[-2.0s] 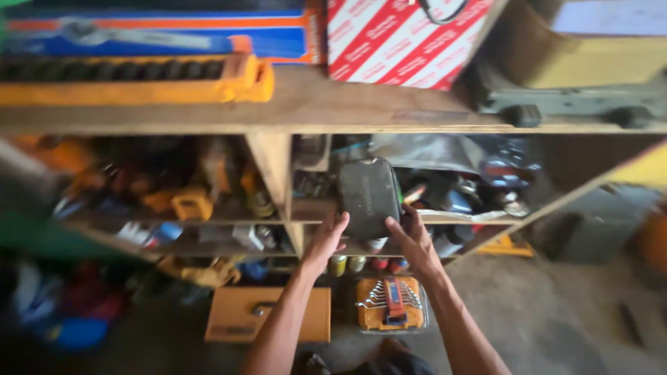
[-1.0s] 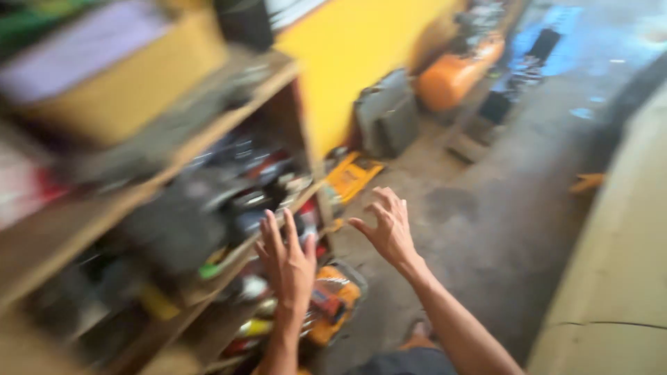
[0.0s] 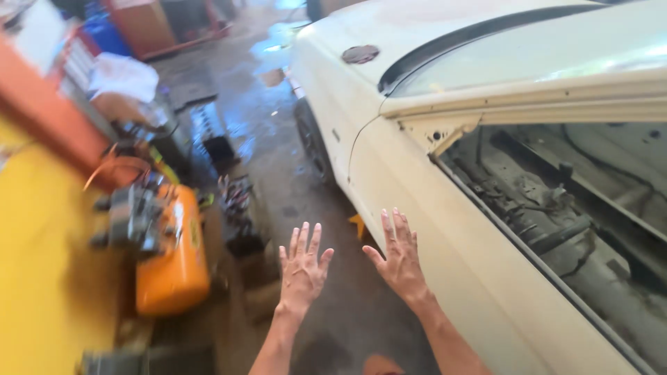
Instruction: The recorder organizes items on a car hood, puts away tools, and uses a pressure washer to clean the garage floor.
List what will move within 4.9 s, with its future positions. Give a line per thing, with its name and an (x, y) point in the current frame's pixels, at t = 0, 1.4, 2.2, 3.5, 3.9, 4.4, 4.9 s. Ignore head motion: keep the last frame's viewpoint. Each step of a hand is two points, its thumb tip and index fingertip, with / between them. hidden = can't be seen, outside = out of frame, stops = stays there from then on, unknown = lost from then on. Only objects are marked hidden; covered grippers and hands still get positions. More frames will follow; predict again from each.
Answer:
dark reddish cleaning rag: (361, 54) outside outside outside outside outside outside
left hand: (331, 252)/(316, 226) (304, 26)/(308, 22) (306, 11)/(312, 10) (335, 18)/(344, 12) (332, 13)/(340, 6) (320, 3)/outside outside
right hand: (365, 248)/(385, 212) (339, 33)/(354, 27) (305, 18)/(313, 12) (355, 28)/(364, 19) (339, 19)/(349, 12) (324, 14)/(332, 6) (306, 20)/(314, 14)

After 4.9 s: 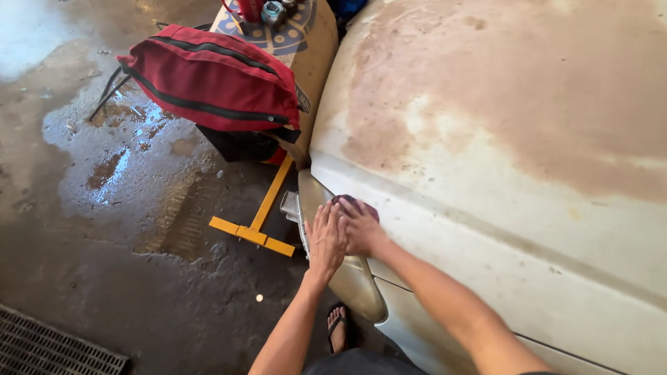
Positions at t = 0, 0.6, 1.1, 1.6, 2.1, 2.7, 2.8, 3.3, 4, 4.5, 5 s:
dark reddish cleaning rag: (354, 216) outside outside (574, 295) (446, 233) (353, 170) (355, 169) (484, 208) (606, 222) outside outside
left hand: (342, 219)/(334, 203) (496, 273)/(503, 258) (541, 304)/(553, 286) (523, 284)/(530, 257) (443, 223)/(453, 213) (344, 180)/(348, 167) (342, 174)/(345, 162) (448, 204)/(458, 190) (602, 254)/(612, 231) (624, 270)/(636, 241) outside
right hand: (343, 234)/(337, 206) (620, 300)/(663, 292) outside (530, 288)/(552, 268) (424, 235)/(437, 220) (330, 185)/(332, 163) (333, 188)/(336, 163) (466, 210)/(490, 191) (581, 232)/(590, 204) outside outside

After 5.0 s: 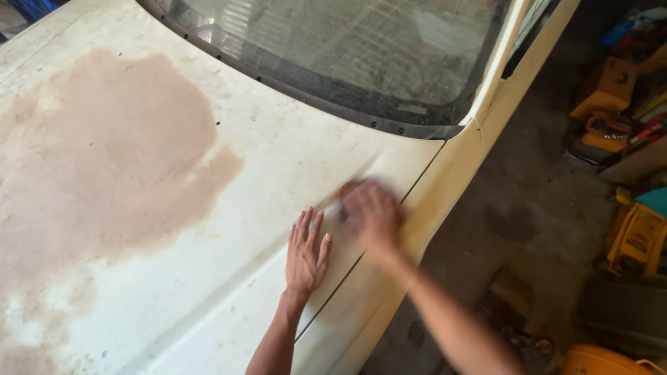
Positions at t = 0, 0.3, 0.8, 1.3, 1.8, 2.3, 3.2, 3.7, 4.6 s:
dark reddish cleaning rag: (370, 206) (346, 190) (202, 329) hidden hidden hidden hidden hidden hidden
left hand: (328, 235)/(319, 211) (292, 289)/(282, 263) outside outside unknown
right hand: (354, 218)/(355, 193) (323, 209)/(326, 180) (191, 354)/(166, 331) outside unknown

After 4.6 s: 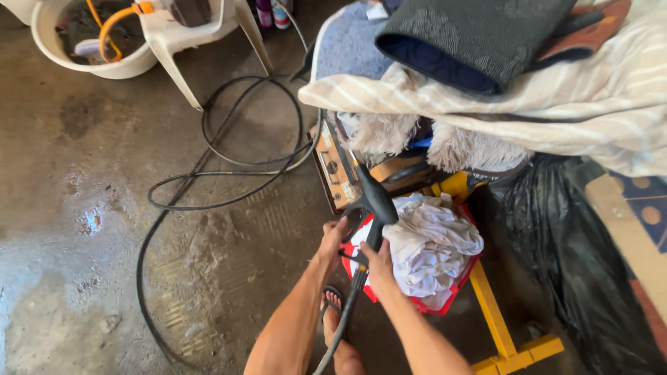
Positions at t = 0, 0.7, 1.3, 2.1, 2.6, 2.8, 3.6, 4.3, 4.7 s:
black pressure washer spray gun with hose: (374, 197) (297, 267) outside outside outside outside outside outside outside
left hand: (343, 219)/(341, 222) (263, 298)/(272, 284) outside outside outside outside outside outside outside
right hand: (361, 244)/(372, 233) (281, 353)/(302, 316) outside outside outside outside outside outside outside

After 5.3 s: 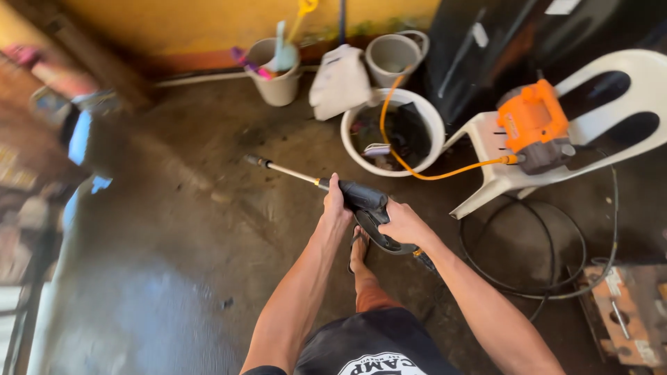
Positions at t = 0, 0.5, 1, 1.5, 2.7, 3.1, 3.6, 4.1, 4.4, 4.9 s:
black pressure washer spray gun with hose: (362, 198) (391, 92) (376, 13) outside (357, 3) (364, 19) (335, 61) (330, 116) (321, 175) (348, 246)
left hand: (334, 173)/(348, 180) (373, 82)/(379, 96) (362, 1)/(355, 10) outside outside (342, 13)/(339, 20) (315, 57)/(322, 63) (309, 107)/(317, 112) (301, 164)/(311, 167) (323, 224)/(330, 227)
right hand: (382, 228)/(375, 202) (396, 99)/(403, 86) (376, 15)/(379, 14) outside (360, 6)/(365, 12) (368, 17)/(375, 20) (345, 59)/(345, 57) (349, 128)/(339, 129) (344, 203)/(337, 198) (376, 284)/(365, 274)

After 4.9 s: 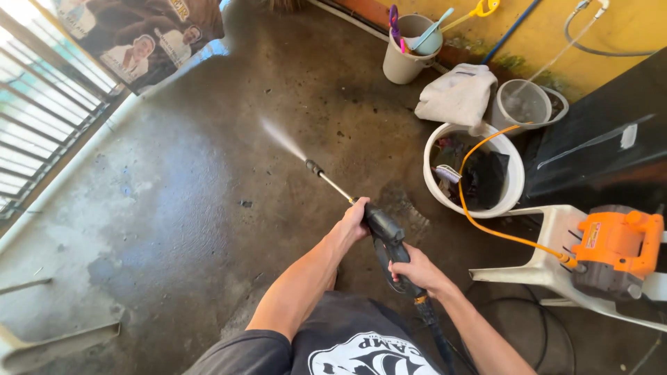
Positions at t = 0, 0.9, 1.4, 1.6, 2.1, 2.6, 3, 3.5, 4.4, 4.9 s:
black pressure washer spray gun with hose: (382, 226) (292, 259) (209, 292) (192, 308) (280, 355) outside outside outside outside outside
left hand: (370, 196)/(374, 203) (284, 210)/(292, 220) (201, 254)/(211, 258) (187, 272)/(196, 275) (282, 307)/(285, 311) (326, 371)/outside outside outside outside outside
right hand: (391, 269)/(385, 255) (290, 318)/(300, 299) (210, 345)/(209, 319) (195, 364)/(195, 342) outside outside outside outside outside outside

